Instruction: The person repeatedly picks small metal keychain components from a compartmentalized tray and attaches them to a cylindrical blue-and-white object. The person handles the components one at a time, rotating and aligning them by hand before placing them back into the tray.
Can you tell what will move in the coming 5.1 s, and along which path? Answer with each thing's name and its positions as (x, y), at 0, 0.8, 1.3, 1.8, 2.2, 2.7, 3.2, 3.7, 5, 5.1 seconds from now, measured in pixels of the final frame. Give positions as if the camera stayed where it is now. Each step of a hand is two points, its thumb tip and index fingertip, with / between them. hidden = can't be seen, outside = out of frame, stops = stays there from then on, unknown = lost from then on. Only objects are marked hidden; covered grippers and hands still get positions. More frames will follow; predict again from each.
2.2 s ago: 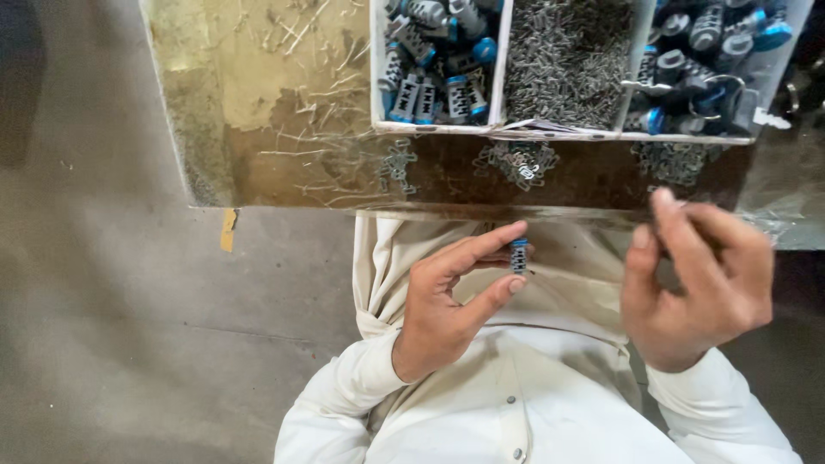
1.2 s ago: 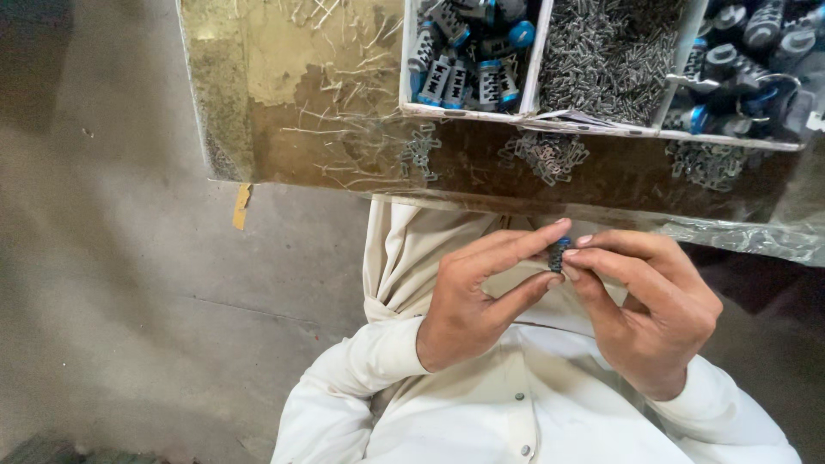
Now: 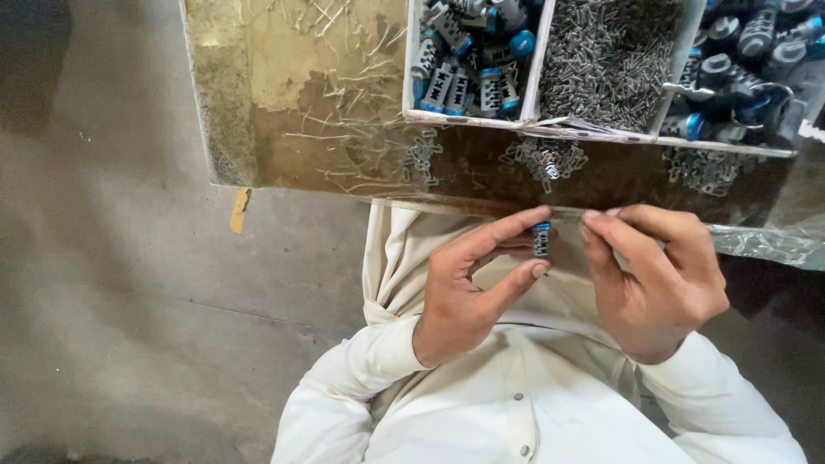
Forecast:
grey lock cylinder with blue cap: (541, 240) (514, 242) (454, 222) (527, 250) (534, 247) (541, 245) (561, 247) (557, 247) (545, 262) (545, 258)
black-headed keys on a ring: (750, 106) (750, 106) (750, 106) (750, 106) (750, 106) (750, 106) (750, 106) (750, 106) (637, 256) (634, 257)
left hand: (542, 271)/(541, 212) (512, 270)/(510, 210) (464, 250)/(447, 196) (526, 278)/(524, 219) (531, 277)/(534, 215) (539, 274)/(540, 216) (556, 274)/(560, 216) (549, 277)/(557, 215) (534, 277)/(541, 245) (534, 276)/(541, 244)
right hand: (577, 230)/(588, 214) (548, 249)/(542, 229) (495, 208)/(486, 182) (547, 251)/(559, 235) (552, 270)/(553, 253) (651, 212)/(669, 193) (580, 253)/(598, 234) (573, 258)/(584, 244) (624, 247)/(616, 223) (619, 246)/(616, 221)

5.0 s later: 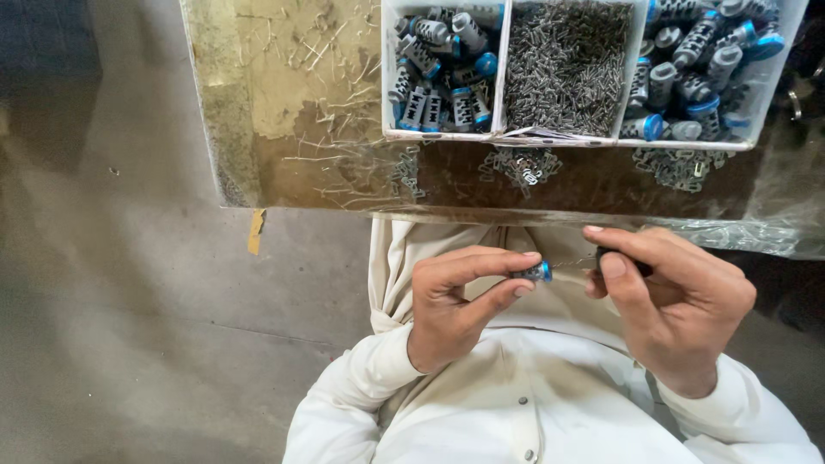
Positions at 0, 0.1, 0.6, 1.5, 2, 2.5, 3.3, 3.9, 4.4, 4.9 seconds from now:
grey lock cylinder with blue cap: (534, 271) (533, 267) (506, 317) hidden hidden hidden hidden hidden hidden hidden
grey lock cylinder with blue cap: hidden hidden hidden (491, 249) (527, 263) outside (594, 33) (596, 16) stops
black-headed keys on a ring: (619, 262) (615, 263) (549, 310) hidden hidden hidden hidden hidden hidden hidden
left hand: (524, 286)/(529, 254) (524, 284)/(528, 254) (487, 289)/(470, 234) (495, 274)/(490, 227) (515, 278)/(519, 244) (557, 57)/outside (573, 75)/outside (585, 65)/outside (590, 69)/outside (587, 62)/outside
right hand: (608, 253)/(599, 231) (603, 253)/(598, 229) (527, 316)/(515, 287) (500, 243)/(517, 222) (516, 278)/(526, 245) (613, 69)/(626, 27) (615, 58)/(639, 50) (629, 54)/(646, 52) (626, 43)/(643, 50) (629, 89)/(640, 65)

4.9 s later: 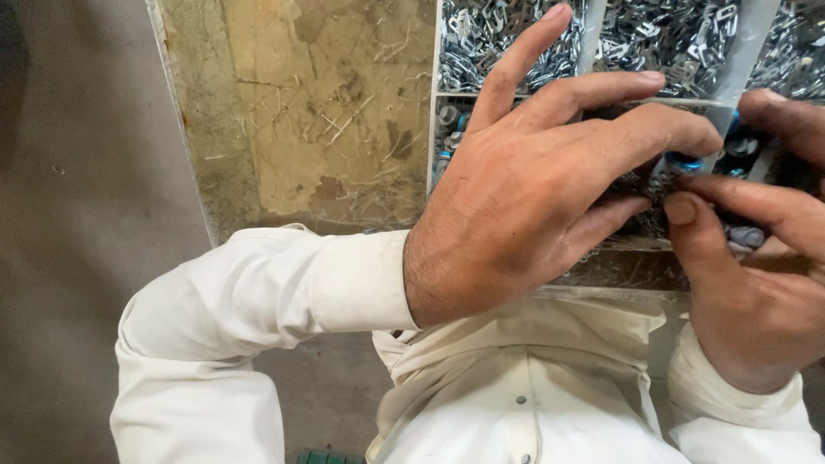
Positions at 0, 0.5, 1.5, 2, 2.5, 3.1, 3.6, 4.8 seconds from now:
grey lock cylinder with blue cap: (674, 174) (676, 171) (673, 182) (673, 183) (681, 167) (677, 174) (679, 178) (671, 192)
left hand: (645, 207)/(706, 140) (652, 199)/(716, 138) (657, 221)/(709, 139) (662, 225)/(703, 144) (659, 201)/(714, 131) (654, 206)/(712, 137) (654, 213)/(708, 140) (650, 227)/(696, 149)
right hand: (673, 206)/(690, 185) (658, 203)/(685, 186) (696, 178)/(714, 176) (705, 197)/(714, 187) (658, 193)/(689, 172) (678, 203)/(698, 191) (684, 200)/(705, 183) (718, 211)/(721, 203)

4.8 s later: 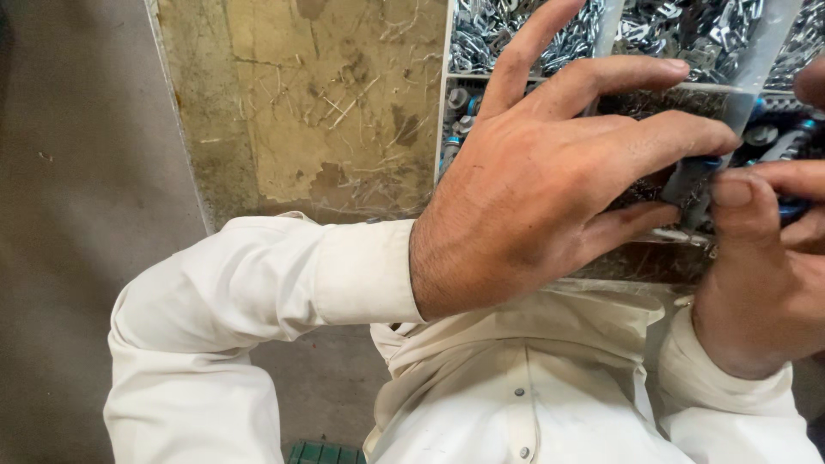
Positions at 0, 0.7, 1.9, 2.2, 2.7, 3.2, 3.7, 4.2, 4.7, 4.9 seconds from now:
grey lock cylinder with blue cap: (691, 180) (687, 190) (691, 156) (710, 190) (604, 441) (581, 414) (575, 398) (542, 358) (530, 344) (558, 363)
black-headed keys on a ring: hidden hidden hidden hidden hidden hidden (732, 211) (750, 215) stops
left hand: (666, 218)/(721, 135) (670, 228)/(721, 142) (667, 188)/(750, 113) (659, 234)/(739, 182) outside/(606, 414) (573, 436)/(584, 391) (569, 424)/(578, 376) (541, 384)/(542, 333) (535, 372)/(529, 319) (553, 389)/(553, 337)
right hand: (730, 204)/(732, 196) (731, 193)/(729, 183) (758, 192)/(724, 177) unknown

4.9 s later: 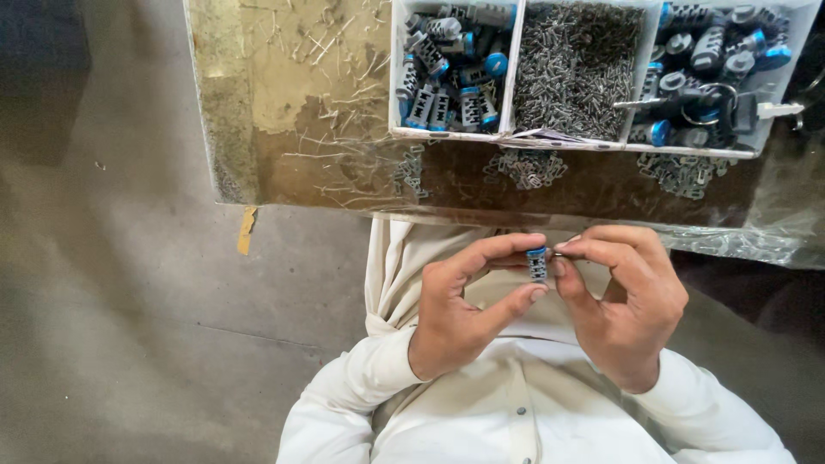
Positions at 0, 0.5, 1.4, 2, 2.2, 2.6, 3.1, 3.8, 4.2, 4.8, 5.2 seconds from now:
grey lock cylinder with blue cap: (538, 264) (533, 268) (428, 238) (505, 261) (507, 262) (508, 265) (483, 247) (511, 260) (482, 244) (516, 259) (522, 262)
left hand: (535, 294)/(532, 237) (527, 295)/(532, 238) (442, 262)/(424, 215) (506, 287)/(502, 234) (505, 289)/(506, 236) (505, 292)/(503, 238) (490, 278)/(482, 224) (509, 288)/(506, 235) (488, 273)/(476, 218) (515, 287)/(514, 232) (521, 291)/(518, 234)
right hand: (555, 260)/(571, 244) (551, 273)/(561, 258) (476, 221)/(462, 203) (531, 264)/(538, 248) (523, 270)/(529, 255) (525, 269)/(523, 254) (519, 232)/(527, 217) (519, 262)/(526, 252) (509, 223)/(512, 195) (548, 272)/(558, 258) (542, 273)/(545, 256)

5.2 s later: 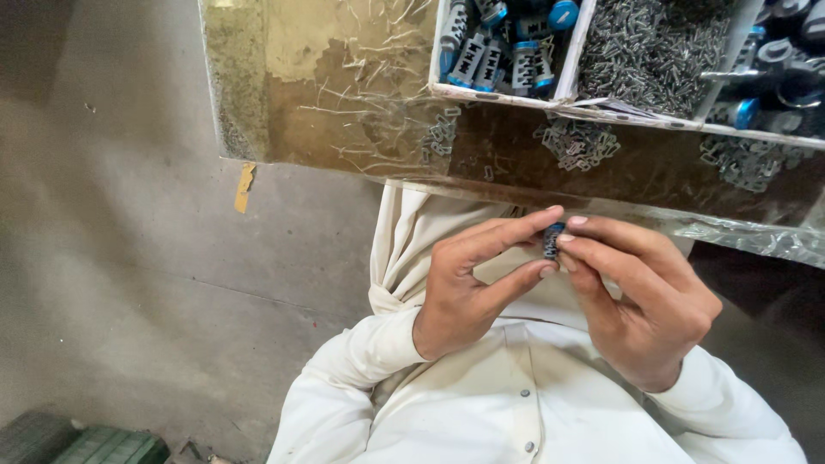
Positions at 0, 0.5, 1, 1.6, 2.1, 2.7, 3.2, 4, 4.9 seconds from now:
grey lock cylinder with blue cap: (552, 241) (565, 244) (565, 240) (566, 237) (561, 238) (560, 243) (552, 233) (567, 240) (547, 261)
black-headed keys on a ring: (786, 85) (786, 85) (786, 85) (786, 85) (786, 85) (786, 85) (786, 85) (786, 85) (774, 275)
left hand: (547, 272)/(551, 210) (561, 276)/(563, 215) (560, 273)/(563, 213) (561, 268)/(566, 206) (555, 271)/(561, 209) (554, 275)/(561, 214) (548, 266)/(551, 207) (557, 270)/(569, 209) (539, 282)/(545, 249)
right hand: (573, 255)/(580, 236) (677, 199)/(693, 176) (652, 209)/(678, 183) (589, 254)/(603, 242) (573, 253)/(580, 238) (596, 230)/(609, 218) (609, 216)/(621, 200) (591, 245)/(599, 221) (785, 227)/(781, 195)

